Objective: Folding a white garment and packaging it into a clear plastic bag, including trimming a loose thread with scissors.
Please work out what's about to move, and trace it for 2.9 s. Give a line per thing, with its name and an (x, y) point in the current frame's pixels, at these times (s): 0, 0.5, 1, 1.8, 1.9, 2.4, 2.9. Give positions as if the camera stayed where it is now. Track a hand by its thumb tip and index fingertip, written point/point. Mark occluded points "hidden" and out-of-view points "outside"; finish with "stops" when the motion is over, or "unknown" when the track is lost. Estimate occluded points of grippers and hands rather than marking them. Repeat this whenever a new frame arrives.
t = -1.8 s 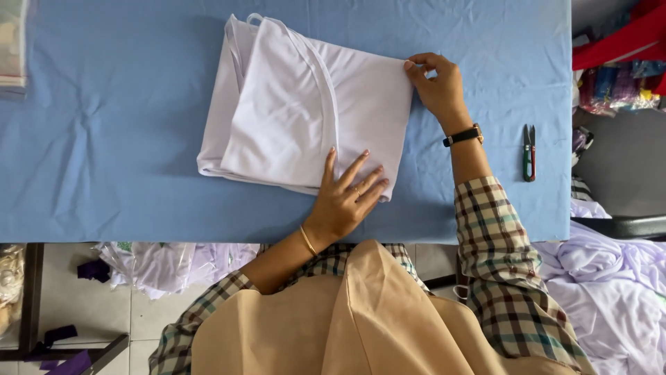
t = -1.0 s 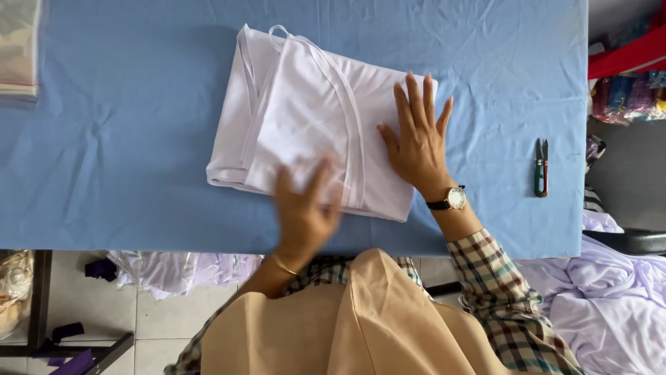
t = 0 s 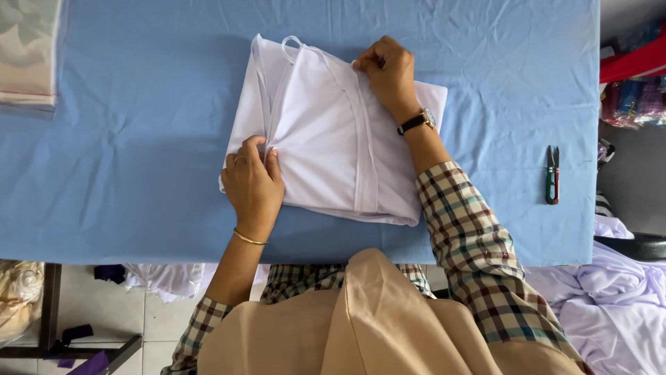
white garment with green emblem: (331, 135) (333, 135) (335, 138) (340, 138) (344, 140) (336, 143) (336, 141)
red and green thread snips: (553, 175) (553, 175) (551, 162) (548, 138) (493, 100) (391, 90) (370, 107)
left hand: (271, 151)/(262, 144) (297, 161)/(293, 130) (280, 171)/(261, 178) (346, 115)/(333, 105) (369, 101)/(345, 92) (351, 83)/(346, 89) (347, 81)/(345, 88)
right hand: (356, 64)/(359, 68) (415, 52)/(414, 64) (527, 115)/(553, 105) (544, 148)/(552, 153) (498, 119)/(502, 115) (386, 91)/(389, 99) (364, 115)/(380, 120)

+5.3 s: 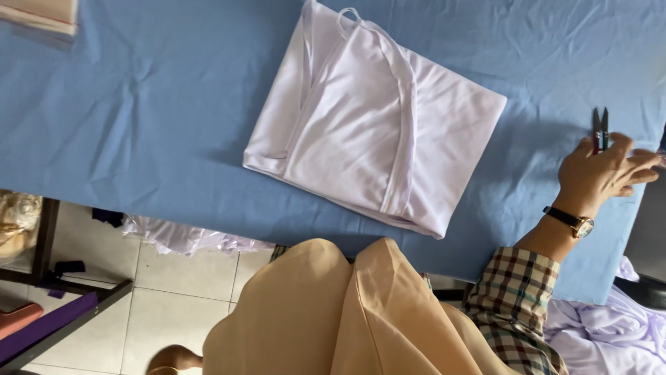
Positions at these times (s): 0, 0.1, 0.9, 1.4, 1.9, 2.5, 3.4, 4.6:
white garment with green emblem: (369, 127) (369, 127) (369, 126) (369, 130) (333, 100) (321, 105) (333, 105) (382, 157)
right hand: (584, 146)/(604, 141) (581, 123)/(608, 122) (432, 242)/(426, 213) (447, 185)/(457, 202) (274, 107)/(285, 117) (324, 107)/(332, 58) (335, 38)/(357, 44) (459, 188)/(473, 185)

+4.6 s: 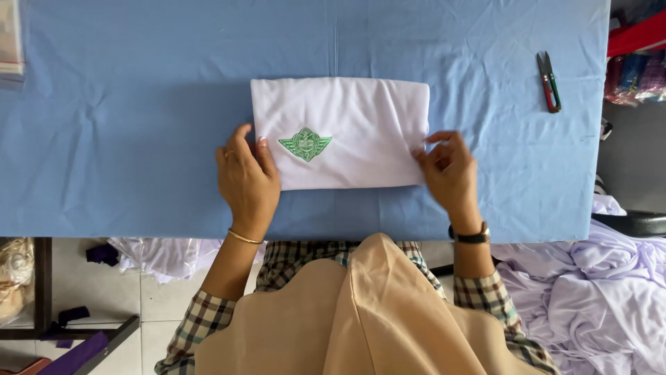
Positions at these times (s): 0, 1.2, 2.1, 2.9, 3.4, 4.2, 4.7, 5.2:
white garment with green emblem: (340, 133) (339, 138) (340, 138) (406, 123) (417, 126) (419, 133) (418, 134) (419, 123)
clear plastic bag: hidden hidden outside (170, 58) (226, 85) stops
left hand: (263, 138)/(250, 133) (114, 62)/(96, 31) (31, 56)/outside (256, 104)/(242, 94) (370, 144)/(346, 122) (406, 202)/(392, 196) (402, 113)/(359, 113) (413, 110)/(373, 99)
right hand: (420, 149)/(432, 143) (404, 135)/(439, 85) (330, 111)/(327, 82) (423, 90)/(445, 102) (428, 122)/(455, 97) (461, 198)/(510, 157) (410, 117)/(452, 86) (373, 169)/(432, 104)

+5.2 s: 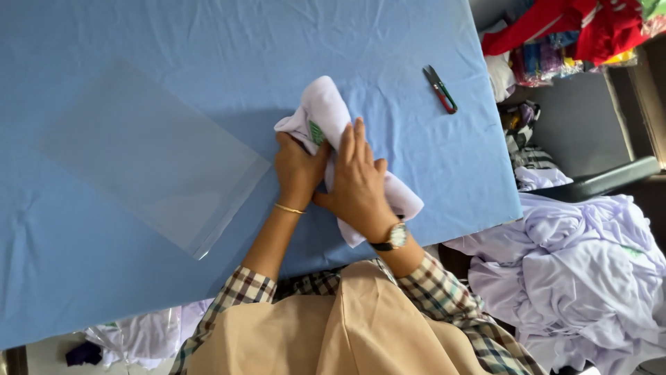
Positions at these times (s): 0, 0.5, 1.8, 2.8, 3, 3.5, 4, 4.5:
white garment with green emblem: (338, 151) (343, 145) (386, 219) (337, 236) (335, 229) (352, 209) (354, 197) (359, 196)
clear plastic bag: (156, 156) (156, 156) (238, 144) (224, 146) (226, 147) (250, 132) (300, 117) (307, 126)
left hand: (331, 141)/(296, 139) (272, 211)/(254, 184) (312, 186)/(305, 179) (298, 190)/(296, 185) (288, 196)/(297, 164) (320, 222)/(334, 188) (375, 257)/(375, 215) (320, 187)/(313, 160)
right hand: (309, 202)/(344, 133) (332, 157)/(363, 104) (390, 196)/(382, 191) (324, 245)/(327, 193) (329, 240)/(332, 186) (331, 225)/(376, 171) (356, 213)/(378, 163) (344, 212)/(406, 150)

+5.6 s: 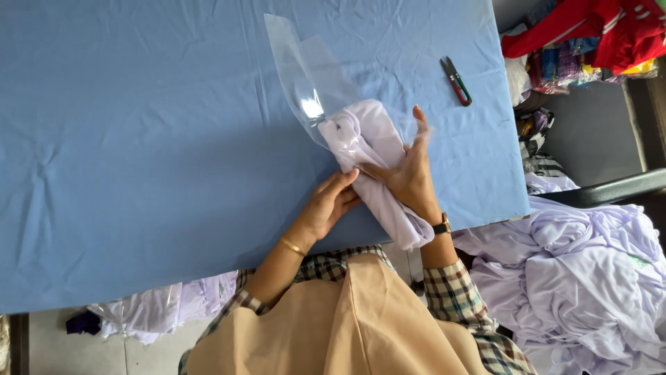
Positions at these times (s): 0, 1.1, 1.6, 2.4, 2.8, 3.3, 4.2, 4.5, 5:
white garment with green emblem: (375, 170) (374, 177) (369, 176) (366, 178) (368, 177) (363, 183) (354, 166) stops
clear plastic bag: (338, 104) (325, 115) (317, 121) (322, 127) (319, 126) (317, 129) (309, 135) (308, 133) (303, 139)
left hand: (357, 172)/(363, 165) (332, 171)/(338, 175) (325, 173)/(336, 176) (321, 181)/(329, 185) (345, 191)/(332, 181) (343, 178)/(330, 167) (348, 190)/(351, 193) (343, 175)/(338, 176) (355, 202)/(340, 236)
right hand: (352, 165)/(422, 98) (368, 178)/(371, 152) (336, 183)/(316, 158) (386, 234)/(390, 192) (417, 209)/(436, 205) (408, 225)/(403, 203) (398, 193)/(389, 187) (391, 194)/(385, 186) (396, 189)/(389, 177)

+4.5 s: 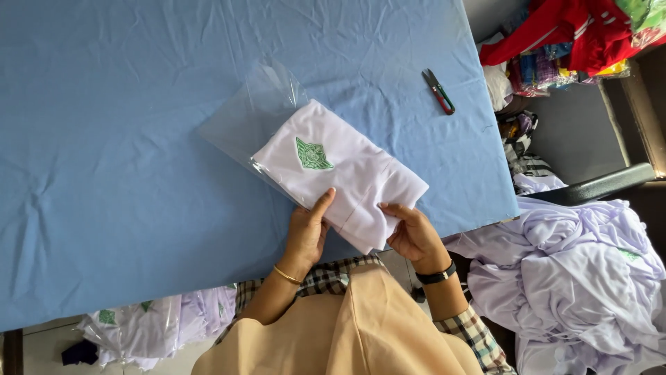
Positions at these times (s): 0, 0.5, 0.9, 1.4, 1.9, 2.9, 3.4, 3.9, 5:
white garment with green emblem: (341, 175) (342, 174) (333, 175) (333, 156) (338, 169) (339, 173) (292, 185) (332, 142) (332, 142)
clear plastic bag: (297, 148) (293, 154) (291, 152) (326, 156) (335, 168) (339, 173) (297, 189) (332, 152) (335, 118)
left hand: (334, 187)/(329, 188) (347, 213)/(334, 247) (395, 169)/(387, 140) (427, 205)/(434, 181) (344, 175)/(329, 137) (327, 180)/(323, 189) (266, 154)/(261, 147) (375, 223)/(353, 164) (371, 178)/(379, 140)
right hand: (382, 203)/(376, 196) (387, 197)/(379, 186) (385, 196)/(379, 183) (382, 207)/(373, 188) (367, 209)/(363, 194) (367, 204)/(355, 200) (413, 244)/(409, 231) (430, 209)/(428, 209) (368, 210)/(366, 200)

